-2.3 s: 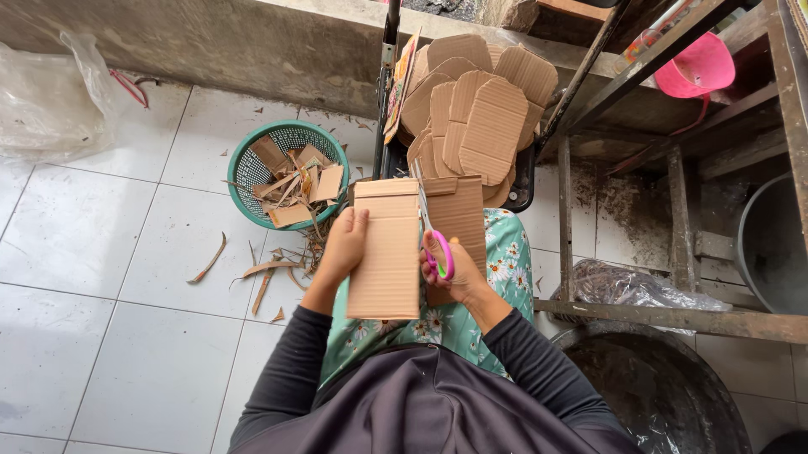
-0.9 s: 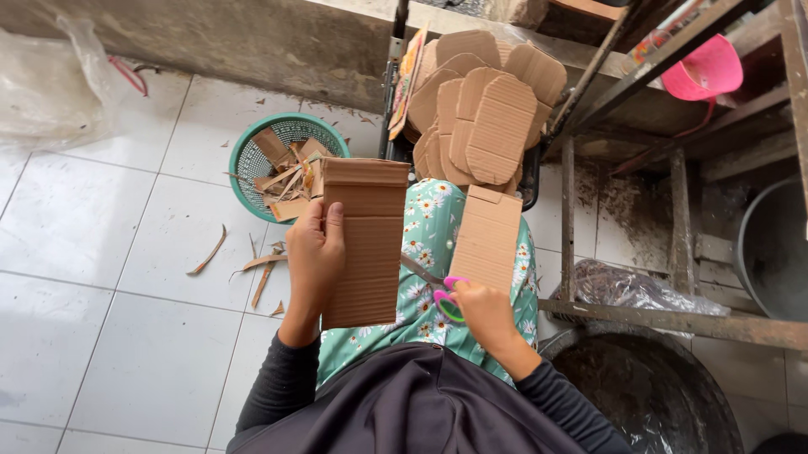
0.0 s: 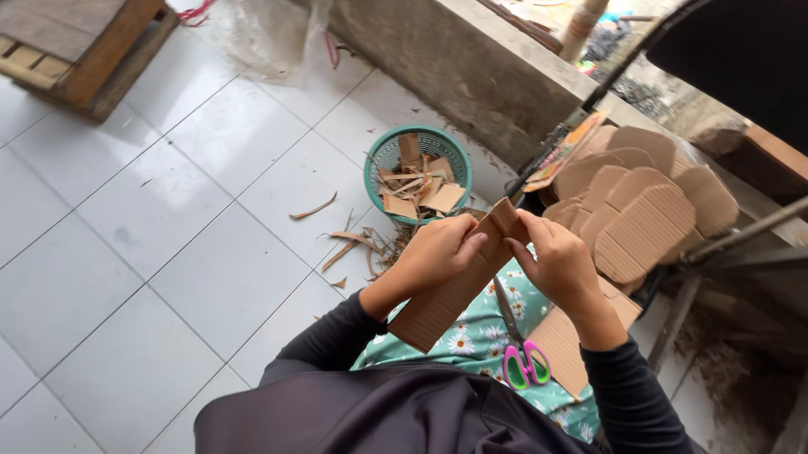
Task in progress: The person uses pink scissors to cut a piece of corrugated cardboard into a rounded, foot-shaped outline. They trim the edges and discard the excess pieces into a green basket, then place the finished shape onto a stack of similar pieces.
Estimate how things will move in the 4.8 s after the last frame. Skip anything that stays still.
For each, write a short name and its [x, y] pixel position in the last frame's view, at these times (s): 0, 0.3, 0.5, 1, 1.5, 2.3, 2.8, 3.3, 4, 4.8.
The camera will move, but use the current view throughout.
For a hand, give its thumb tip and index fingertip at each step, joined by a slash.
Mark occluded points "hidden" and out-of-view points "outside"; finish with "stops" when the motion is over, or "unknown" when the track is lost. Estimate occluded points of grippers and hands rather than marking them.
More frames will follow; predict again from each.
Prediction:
pink-handled scissors: [518, 340] [518, 340] [518, 340] [518, 340] [518, 340] [518, 340] [518, 340] [539, 341] [531, 312] [514, 295]
corrugated cardboard piece: [460, 277] [454, 274] [454, 263] [459, 270] [454, 249] [462, 226] [418, 193] [442, 217] [450, 247] [448, 258]
left hand: [484, 240]/[475, 234] [481, 223]/[472, 224] [468, 215]/[466, 206] [469, 219]/[466, 216] [445, 196]/[440, 199] [453, 174]/[452, 179] [389, 153]/[393, 159] [418, 150]/[426, 163] [440, 169]/[442, 185] [453, 181]/[446, 192]
right hand: [510, 244]/[520, 213] [494, 224]/[509, 194] [490, 215]/[498, 182] [478, 215]/[485, 195] [468, 166]/[470, 163] [477, 139]/[469, 140] [511, 167]/[526, 159] [528, 373]/[546, 368] [493, 335]/[490, 317] [482, 304]/[483, 299]

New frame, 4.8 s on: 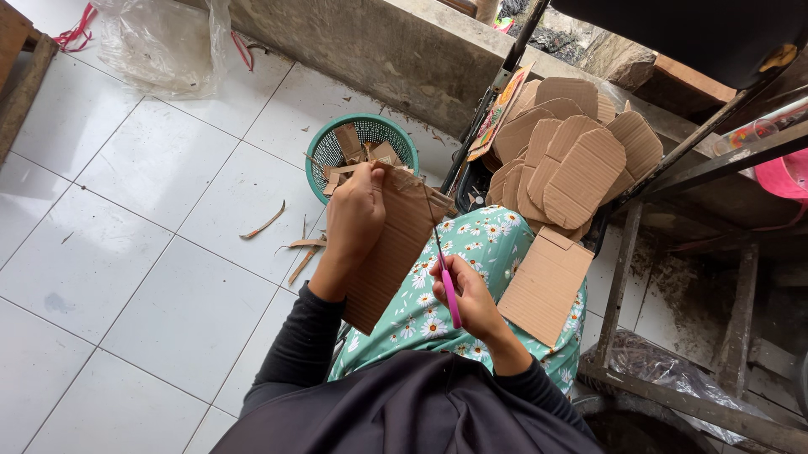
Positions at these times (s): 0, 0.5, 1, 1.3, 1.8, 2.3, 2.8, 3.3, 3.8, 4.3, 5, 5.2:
pink-handled scissors: [444, 269] [441, 260] [454, 207] [438, 219] [409, 204] [392, 183] [377, 173] [381, 180] [396, 165] [409, 170] [407, 179] [414, 173]
corrugated cardboard piece: [389, 246] [381, 231] [373, 168] [350, 183] [334, 177] [325, 161] [295, 152] [312, 136] [336, 143] [365, 162] [340, 161] [339, 139]
left hand: [376, 168]/[372, 180] [396, 163]/[386, 165] [431, 233]/[438, 215] [406, 194]/[399, 187] [383, 190]/[380, 186] [362, 195]/[357, 183] [344, 175]/[340, 163] [323, 155]/[322, 148] [312, 160]/[328, 156] [326, 164]/[334, 172] [305, 141]/[306, 142] [271, 143]/[287, 122]
right hand: [432, 283]/[434, 278] [437, 270]/[431, 272] [441, 220]/[438, 231] [426, 233]/[424, 240] [405, 212]/[401, 225] [393, 193]/[390, 213] [380, 204]/[391, 196] [386, 201]/[394, 211] [397, 196]/[401, 194] [402, 192]/[409, 205] [407, 201]/[414, 208] [414, 189]/[415, 207]

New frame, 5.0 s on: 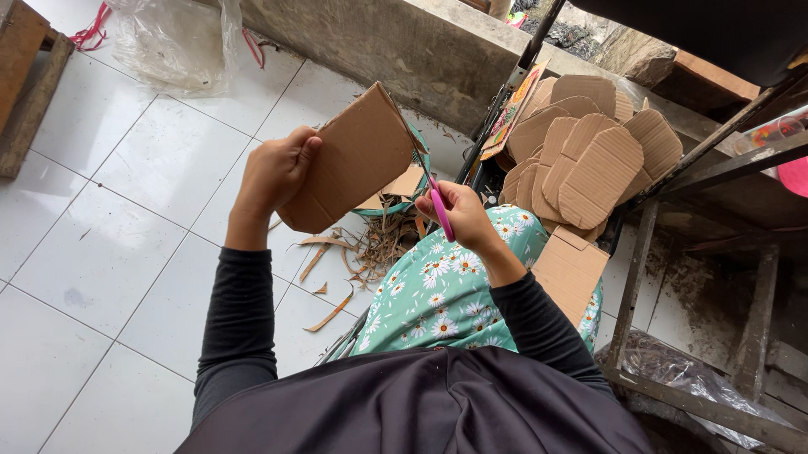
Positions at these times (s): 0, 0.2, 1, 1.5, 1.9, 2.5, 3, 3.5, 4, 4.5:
pink-handled scissors: [433, 188] [438, 185] [421, 204] [430, 191] [431, 193] [446, 198] [444, 205] [427, 199] stops
corrugated cardboard piece: [350, 159] [348, 136] [334, 154] [340, 150] [322, 120] [346, 119] [357, 128] [347, 135] [349, 130] [359, 135]
left hand: [314, 138]/[315, 139] [280, 141]/[295, 118] [396, 174]/[394, 166] [399, 187]/[396, 174] [367, 194]/[369, 174] [384, 188]/[385, 161] [391, 195]/[393, 170] [366, 203]/[373, 179] [334, 146]/[352, 145] [344, 146]/[353, 150]
right hand: [417, 199]/[424, 207] [425, 188]/[425, 206] [408, 206]/[410, 216] [419, 200]/[418, 206] [415, 203]/[424, 212] [428, 215]/[432, 201] [429, 216]/[438, 226] [416, 219]/[427, 220] [420, 209]/[433, 224] [406, 215]/[432, 228]

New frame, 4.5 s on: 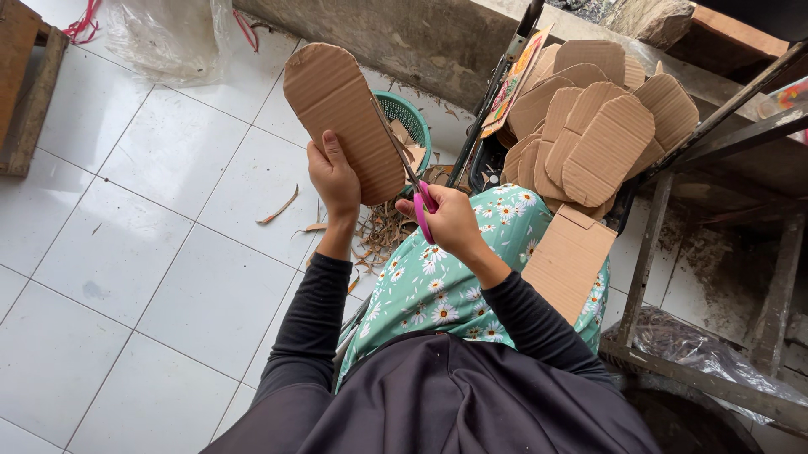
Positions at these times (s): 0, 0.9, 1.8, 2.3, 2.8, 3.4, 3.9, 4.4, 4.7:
pink-handled scissors: [415, 188] [515, 222] [498, 223] [480, 217] [470, 208] [456, 207] [456, 199] [439, 196] [447, 193]
corrugated cardboard piece: [345, 124] [415, 128] [428, 157] [439, 175] [423, 174] [396, 176] [375, 163] [358, 137] [361, 139]
left hand: [328, 137]/[341, 140] [396, 153]/[408, 151] [402, 167]/[407, 163] [399, 170]/[402, 176] [380, 162]/[380, 168] [361, 158]/[359, 161] [348, 139]/[333, 121] [406, 167]/[410, 154] [415, 165]/[415, 157]
right hand: [398, 204]/[427, 215] [497, 229]/[489, 224] [474, 235]/[487, 222] [463, 228]/[464, 233] [455, 219]/[456, 219] [439, 215]/[448, 226] [440, 211]/[453, 220] [423, 202]/[429, 208] [428, 206]/[435, 213]

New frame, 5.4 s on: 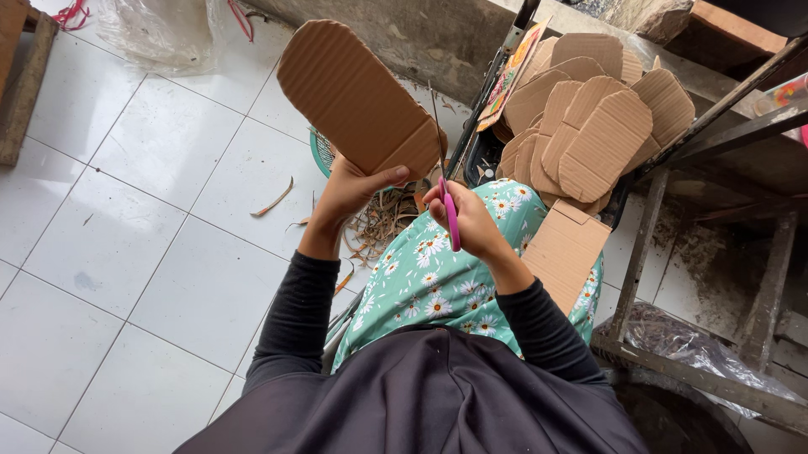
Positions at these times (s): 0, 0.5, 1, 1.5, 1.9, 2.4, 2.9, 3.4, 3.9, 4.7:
pink-handled scissors: [446, 189] [414, 175] [409, 172] [396, 182] [402, 185] [410, 182] [428, 174] [417, 169] [510, 215] [591, 284]
corrugated cardboard piece: [360, 103] [335, 97] [315, 120] [319, 147] [332, 139] [330, 140] [334, 139] [330, 138] [455, 116] [610, 144]
corrugated cardboard piece: [562, 259] [562, 259] [562, 259] [562, 259] [562, 259] [562, 259] [562, 259] [562, 259] [562, 259] [581, 261]
left hand: [400, 170]/[395, 140] [358, 153]/[363, 142] [343, 144]/[342, 146] [358, 149]/[358, 151] [377, 148]/[380, 151] [381, 156]/[377, 150] [380, 168]/[380, 161] [372, 174]/[371, 168] [449, 160]/[436, 139] [567, 236]/[546, 212]
right hand: [430, 203]/[430, 208] [400, 174]/[405, 193] [394, 180]/[392, 184] [373, 202]/[386, 192] [386, 194]/[389, 196] [397, 191]/[401, 202] [412, 192]/[418, 193] [402, 183]/[410, 190] [499, 219]/[476, 222] [569, 288]/[576, 288]

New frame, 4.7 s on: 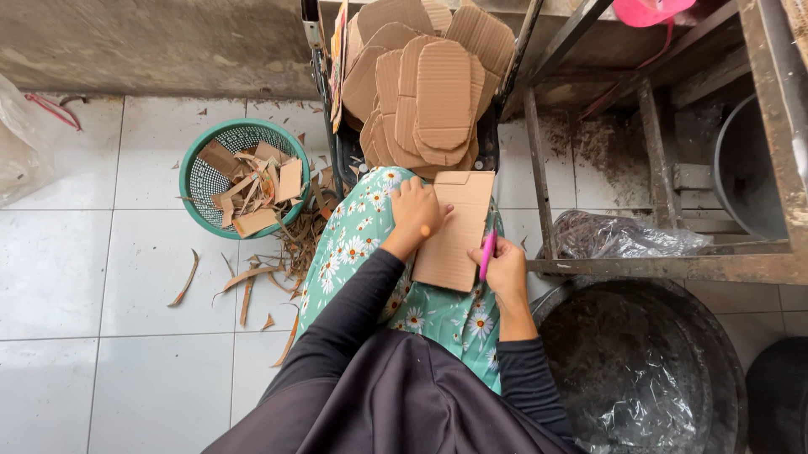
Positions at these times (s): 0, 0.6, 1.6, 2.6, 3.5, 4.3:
pink-handled scissors: [490, 240] [418, 236] [373, 263] [331, 265] [321, 175] [282, 213]
corrugated cardboard piece: [452, 231] [314, 240] [262, 263] [196, 299] [203, 160] [117, 251]
left hand: [452, 205]/[426, 191] [288, 197]/[294, 202] [241, 204]/[247, 211] [230, 207]/[223, 221] [185, 230]/[134, 244] [230, 221]/[222, 206]
right hand: [472, 251]/[480, 248] [406, 261]/[417, 246] [363, 278]/[370, 284] [324, 282]/[326, 283] [305, 184]/[310, 203] [272, 237]/[286, 240]

